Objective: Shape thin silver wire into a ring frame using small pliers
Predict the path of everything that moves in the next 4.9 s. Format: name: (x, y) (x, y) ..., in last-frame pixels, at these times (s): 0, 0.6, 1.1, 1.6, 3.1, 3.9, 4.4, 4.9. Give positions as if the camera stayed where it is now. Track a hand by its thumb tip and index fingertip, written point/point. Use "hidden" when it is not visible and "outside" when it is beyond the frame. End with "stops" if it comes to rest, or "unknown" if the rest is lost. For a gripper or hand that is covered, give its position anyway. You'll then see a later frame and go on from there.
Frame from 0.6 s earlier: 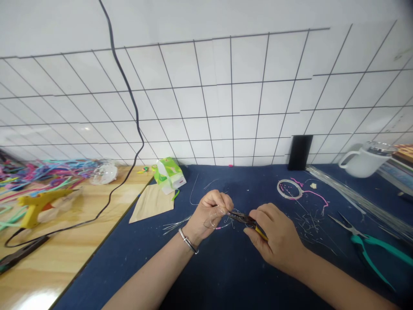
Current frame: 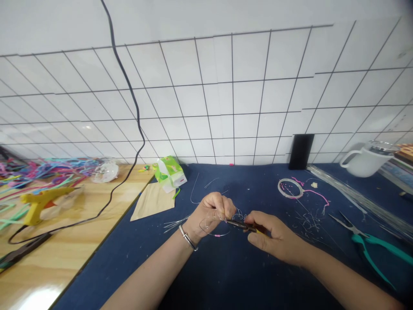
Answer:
thin silver wire ring frame: (217, 223) (216, 228) (216, 230) (217, 231) (215, 226) (219, 219) (219, 217) (220, 214)
left hand: (225, 216)/(220, 213) (225, 221)/(221, 218) (225, 222)/(221, 220) (227, 222)/(222, 221) (227, 222)/(221, 220) (225, 215)/(221, 216) (228, 206)/(222, 207) (227, 205)/(221, 205)
right hand: (249, 237)/(249, 234) (247, 241)/(249, 238) (245, 242)/(249, 241) (245, 241)/(249, 242) (246, 242)/(249, 239) (249, 234)/(249, 229) (251, 228)/(250, 218) (252, 226)/(251, 218)

